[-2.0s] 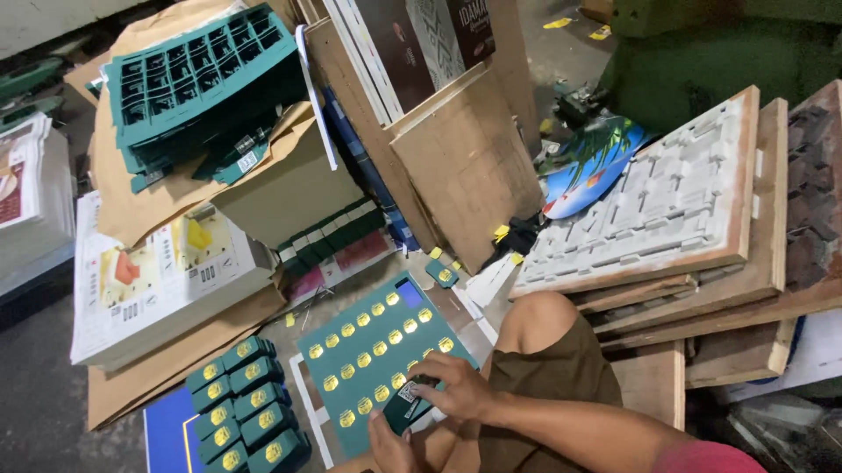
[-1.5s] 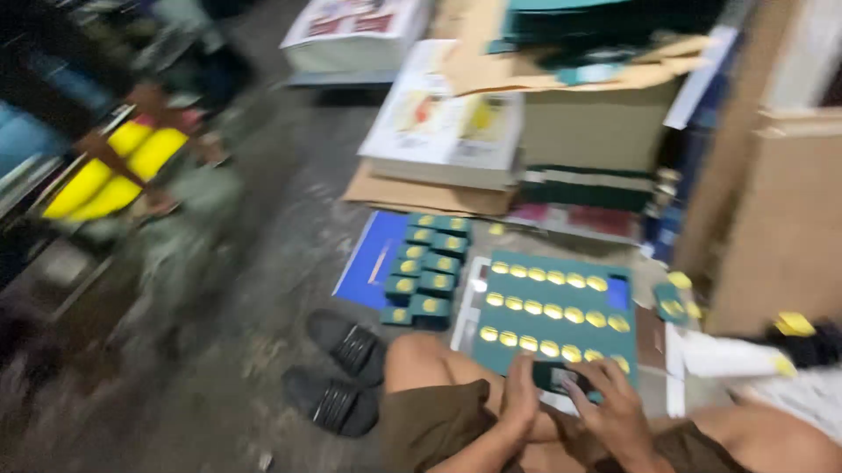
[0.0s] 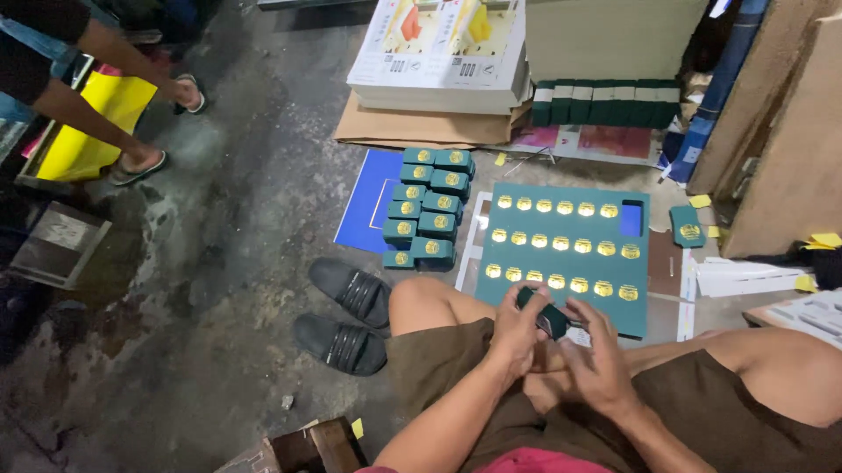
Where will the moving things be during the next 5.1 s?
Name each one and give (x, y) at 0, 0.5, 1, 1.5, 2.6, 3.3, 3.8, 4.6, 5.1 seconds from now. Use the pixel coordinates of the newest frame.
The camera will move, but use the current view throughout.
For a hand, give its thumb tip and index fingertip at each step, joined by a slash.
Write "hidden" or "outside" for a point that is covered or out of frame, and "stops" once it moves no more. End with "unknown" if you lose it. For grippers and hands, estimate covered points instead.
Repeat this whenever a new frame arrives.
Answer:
stack of green tags with gold emblem and QR code: (543, 313) (555, 342) (551, 361) (556, 359) (552, 355) (552, 356) (552, 354) (556, 346) (554, 344)
left hand: (545, 296)/(541, 286) (540, 303)/(539, 312) (530, 323)/(531, 344) (551, 314)/(536, 348) (536, 321)/(537, 348) (531, 322)/(539, 340) (533, 326)/(540, 334) (531, 320)/(513, 314) (529, 323)/(510, 316)
right hand: (561, 341)/(567, 302) (569, 353)/(568, 332) (578, 362)/(569, 361) (583, 355)/(570, 357) (581, 350)/(577, 334) (571, 362)/(570, 341) (579, 355)/(580, 334) (582, 351)/(580, 335) (581, 353)/(582, 343)

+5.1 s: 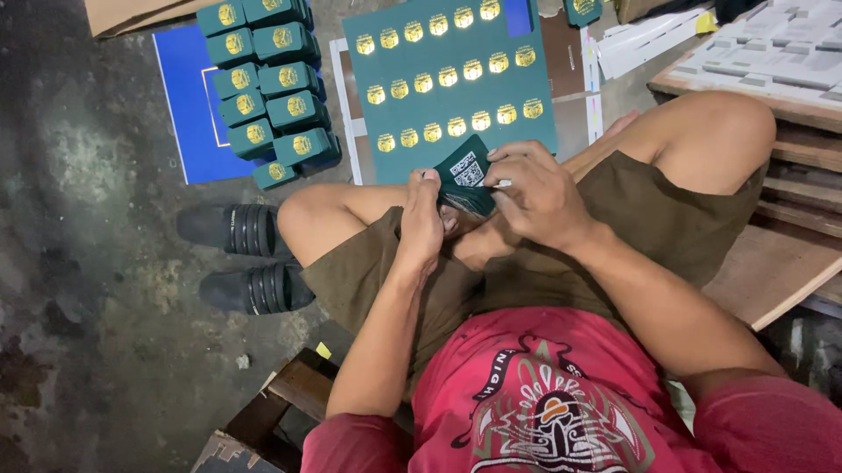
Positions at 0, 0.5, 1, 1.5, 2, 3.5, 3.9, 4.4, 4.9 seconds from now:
stack of green tags with gold emblem and QR code: (463, 184) (440, 174) (447, 177) (447, 176) (448, 189) (440, 166) (444, 166) (446, 158) (454, 145)
single green tag with QR code: hidden (490, 131) outside outside hidden outside outside hidden hidden
single green tag with gold emblem and QR code: (583, 9) (583, 9) (583, 9) (583, 9) (583, 9) outside outside outside (520, 65)
left hand: (430, 173)/(414, 167) (404, 173)/(405, 168) (414, 169)/(435, 177) (417, 171)/(442, 180) (415, 180)/(447, 172) (404, 160)/(437, 169) (410, 162)/(432, 172) (414, 154)/(431, 160) (419, 132)/(437, 146)
right hand: (491, 185)/(486, 178) (514, 133)/(516, 131) outside outside outside outside outside outside (542, 59)/(531, 41)

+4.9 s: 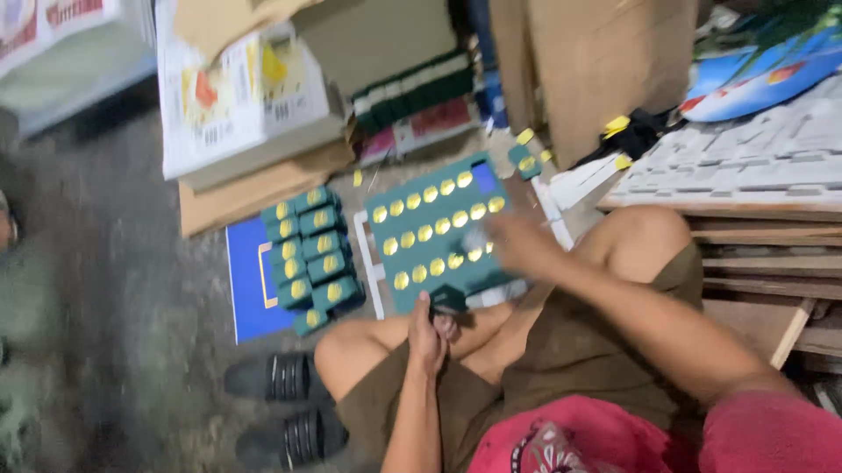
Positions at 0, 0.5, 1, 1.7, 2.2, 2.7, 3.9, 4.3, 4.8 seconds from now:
stack of green tags with gold emblem and QR code: (447, 301) (453, 273) (443, 253) (449, 267) (459, 279) (469, 285) (479, 291) (477, 296) (476, 299)
left hand: (419, 293)/(434, 303) (423, 266)/(438, 273) (411, 241)/(429, 251) (425, 249)/(434, 250) (437, 260)/(434, 264) (437, 265)/(437, 277) (453, 273)/(471, 290) (453, 274)/(467, 291) (454, 275)/(462, 290)
right hand: (494, 236)/(485, 227) (482, 256)/(467, 248) (471, 264)/(469, 240) (465, 275)/(448, 254) (466, 292)/(449, 267) (473, 291)/(456, 277) (496, 266)/(492, 273) (501, 268)/(497, 277) (503, 270)/(497, 276)

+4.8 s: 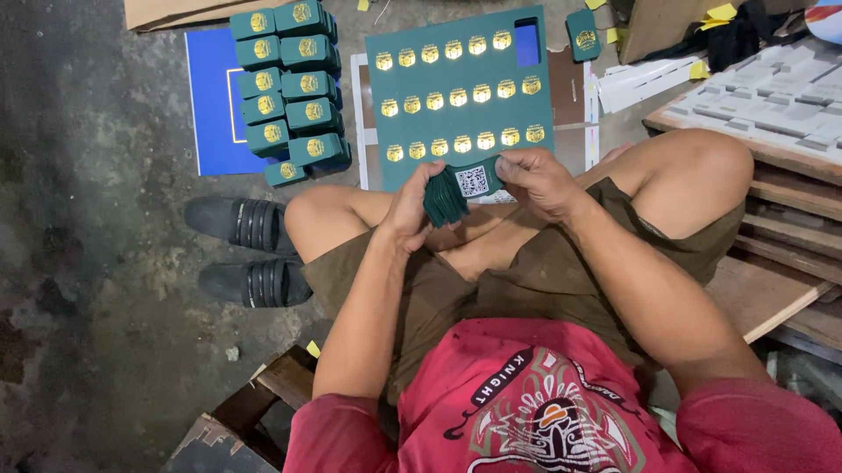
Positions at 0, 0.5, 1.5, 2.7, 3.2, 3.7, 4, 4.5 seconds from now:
stack of green tags with gold emblem and QR code: (459, 188) (458, 189) (459, 194) (454, 183) (460, 176) (458, 160) (459, 181) (267, 184)
left hand: (440, 156)/(446, 174) (443, 159)/(450, 176) (447, 158)/(454, 182) (422, 176)/(427, 165) (433, 162)/(457, 157) (453, 161)/(437, 161) (443, 180)/(434, 182) (244, 195)/(238, 195)
right hand: (499, 160)/(491, 166) (495, 157)/(489, 168) (495, 159)/(485, 167) (466, 204)/(471, 180) (465, 197)/(473, 178) (467, 184)/(474, 173) (463, 208)/(468, 183) (456, 205)/(449, 174)

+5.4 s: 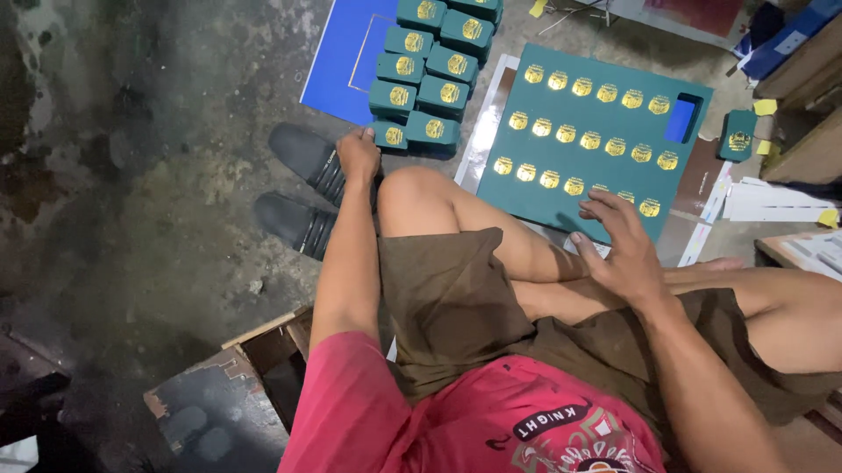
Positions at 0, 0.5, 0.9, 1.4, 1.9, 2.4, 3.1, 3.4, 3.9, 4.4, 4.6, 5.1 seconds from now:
stack of green tags with gold emblem and QR code: (389, 134) (392, 136) (421, 121) stops
stack of green tags with gold emblem and QR code: hidden hidden hidden hidden hidden hidden (681, 155) (681, 155) (683, 155) (673, 162) (679, 160) (659, 161)
left hand: (365, 125)/(363, 130) (372, 125)/(374, 131) (414, 108)/(391, 99) (656, 155)/(647, 148) (663, 152)/(653, 151) (663, 152)/(651, 150) (653, 151)/(672, 124) (651, 152)/(669, 125) (651, 152)/(670, 124) (649, 150)/(668, 125) (661, 143)/(657, 136) (662, 151)/(644, 154)
right hand: (575, 232)/(580, 202) (579, 233)/(583, 203) (732, 197)/(760, 179) (707, 146)/(714, 140) (702, 129)/(705, 136) (722, 115)/(725, 116) (701, 118)/(700, 123) (713, 116)/(703, 128) (707, 116)/(704, 136) (704, 123)/(694, 148) (720, 112)/(711, 140) (697, 120)/(705, 131)

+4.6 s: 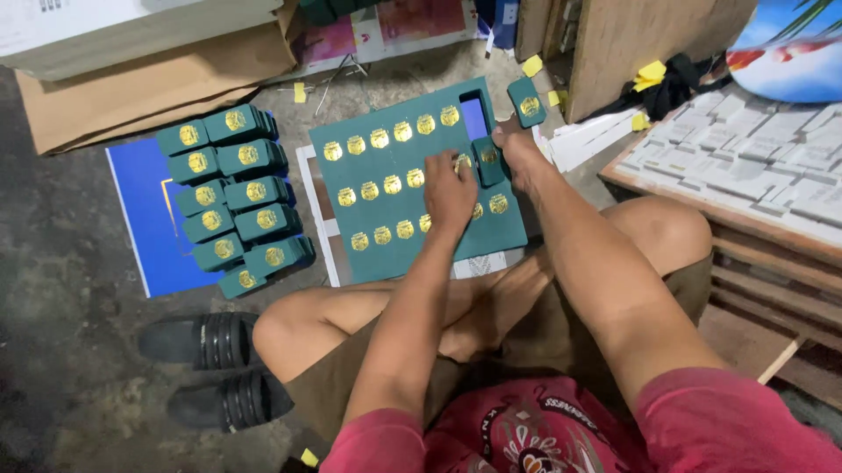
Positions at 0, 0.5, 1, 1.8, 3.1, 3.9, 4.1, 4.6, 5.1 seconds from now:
stack of green tags with gold emblem and QR code: (488, 162) (481, 162) (482, 145) (469, 159) (452, 249) (456, 266) (455, 267) (451, 257) (454, 251)
left hand: (464, 159)/(460, 150) (476, 154)/(466, 161) (486, 140)/(470, 145) (451, 155)/(453, 151) (425, 230)/(430, 237) (426, 241)/(457, 271) (427, 241)/(453, 272) (416, 245)/(424, 236) (425, 264)/(410, 232)
right hand: (488, 111)/(506, 124) (486, 112)/(502, 110) (483, 115)/(501, 125) (485, 177)/(474, 139) (467, 248)/(467, 250) (483, 239)/(479, 246) (484, 241)/(479, 246) (481, 236)/(465, 236) (475, 252)/(464, 237)

